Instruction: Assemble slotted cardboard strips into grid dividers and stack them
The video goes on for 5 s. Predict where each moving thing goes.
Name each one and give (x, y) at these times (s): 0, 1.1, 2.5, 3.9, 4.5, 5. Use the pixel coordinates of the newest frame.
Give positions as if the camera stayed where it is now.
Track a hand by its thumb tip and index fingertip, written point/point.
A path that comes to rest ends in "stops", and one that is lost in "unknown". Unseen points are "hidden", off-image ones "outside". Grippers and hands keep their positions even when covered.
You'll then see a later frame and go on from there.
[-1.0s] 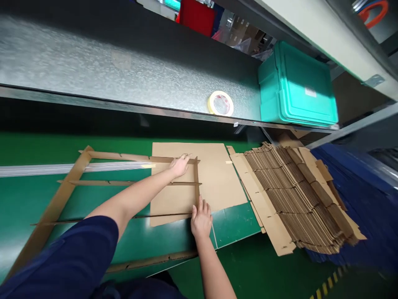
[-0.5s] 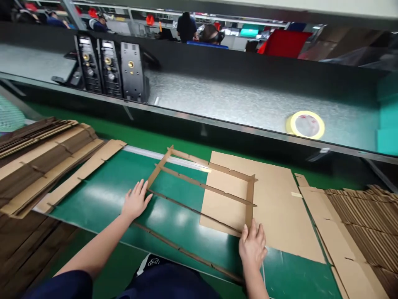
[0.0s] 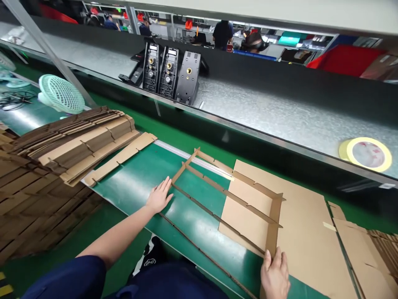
cardboard grid divider: (218, 218) (213, 216) (206, 201) (207, 208) stops
slotted cardboard strip: (121, 157) (121, 157) (121, 157) (121, 157) (121, 157) (127, 162)
left hand: (170, 195)/(170, 182) (158, 197)/(170, 180) (186, 162)/(190, 151) (181, 169)/(181, 160) (153, 180)/(154, 169) (119, 177)/(115, 171)
right hand: (269, 252)/(279, 248) (266, 253)/(277, 250) (209, 161)/(207, 160) (262, 217)/(272, 213) (261, 256)/(277, 246) (211, 229)/(219, 215)

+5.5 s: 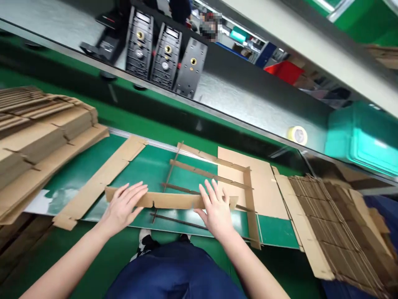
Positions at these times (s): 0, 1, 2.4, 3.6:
slotted cardboard strip: (171, 200) (241, 196) (234, 196) (233, 201)
left hand: (138, 204)/(146, 190) (183, 207)/(182, 195) stops
right hand: (199, 206)/(200, 192) (243, 211)/(241, 217) (230, 184)/(236, 179) (237, 175)/(240, 170)

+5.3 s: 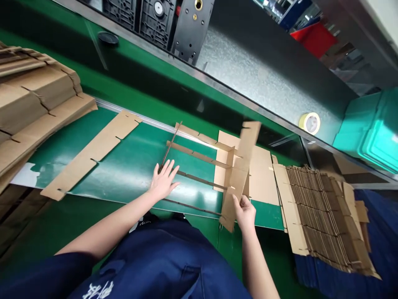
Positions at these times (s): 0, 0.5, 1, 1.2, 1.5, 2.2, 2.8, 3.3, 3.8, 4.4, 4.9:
slotted cardboard strip: (240, 174) (216, 174) (213, 175) (212, 176) (211, 176) (210, 176) (208, 178) (207, 176) (204, 175) stops
slotted cardboard strip: (92, 154) (92, 154) (92, 154) (92, 154) (92, 154) (92, 154) (92, 154) (92, 154) (95, 150) (160, 184) (209, 174)
left hand: (177, 182)/(179, 167) (176, 182)/(176, 168) (175, 182)/(176, 168) (175, 182)/(176, 168) (175, 182)/(177, 168) (175, 182)/(177, 167) (175, 181)/(178, 167) (174, 181)/(177, 167) (113, 160)/(94, 149) (138, 188)/(147, 178) (172, 178)/(170, 164)
right hand: (233, 196)/(231, 196) (214, 188)/(215, 195) (210, 188)/(211, 194) (209, 188)/(209, 192) (209, 187)/(209, 190) (216, 163)/(219, 159) (212, 153)/(219, 147) (203, 178)/(206, 168) (211, 189)/(214, 180) (187, 186)/(193, 174) (207, 182)/(208, 184)

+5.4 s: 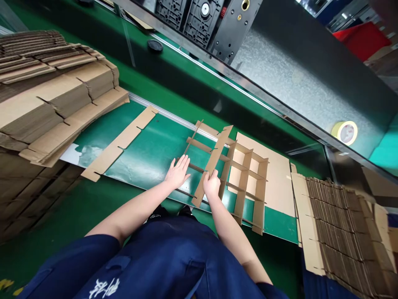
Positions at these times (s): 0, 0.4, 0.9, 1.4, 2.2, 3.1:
left hand: (190, 174)/(190, 159) (189, 174)/(190, 159) (189, 174)/(190, 159) (189, 173)/(191, 159) (209, 195)/(211, 180) (182, 163)/(182, 161)
right hand: (209, 173)/(210, 172) (205, 172)/(207, 171) (202, 172)/(205, 172) (205, 149)/(212, 144) (242, 176)/(247, 170) (258, 198)/(257, 198)

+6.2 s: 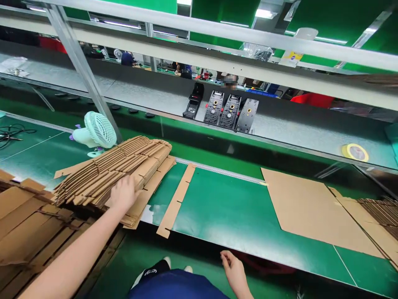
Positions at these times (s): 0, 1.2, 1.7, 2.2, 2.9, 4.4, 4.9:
slotted cardboard strip: (177, 199) hidden hidden (223, 200) (209, 197) hidden (214, 198)
long slotted cardboard strip: hidden outside outside (310, 204) (258, 184) (272, 184) (272, 184)
long slotted cardboard strip: hidden hidden hidden hidden hidden (387, 245) (322, 222)
right hand: (222, 254)/(219, 256) (384, 265)/(390, 260) outside (326, 218)/(314, 209) (265, 188)/(258, 188) (384, 252)/outside unknown

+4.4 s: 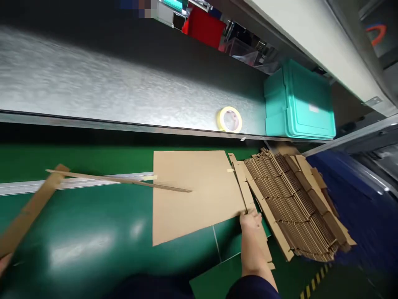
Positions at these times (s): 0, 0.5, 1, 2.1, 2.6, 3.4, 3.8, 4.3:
slotted cardboard strip: hidden (1, 257) outside (16, 237) outside outside outside outside
long slotted cardboard strip: (249, 203) (197, 212) (105, 227) (126, 215) stops
long slotted cardboard strip: hidden (232, 187) (232, 187) (232, 187) (251, 197) hidden outside outside

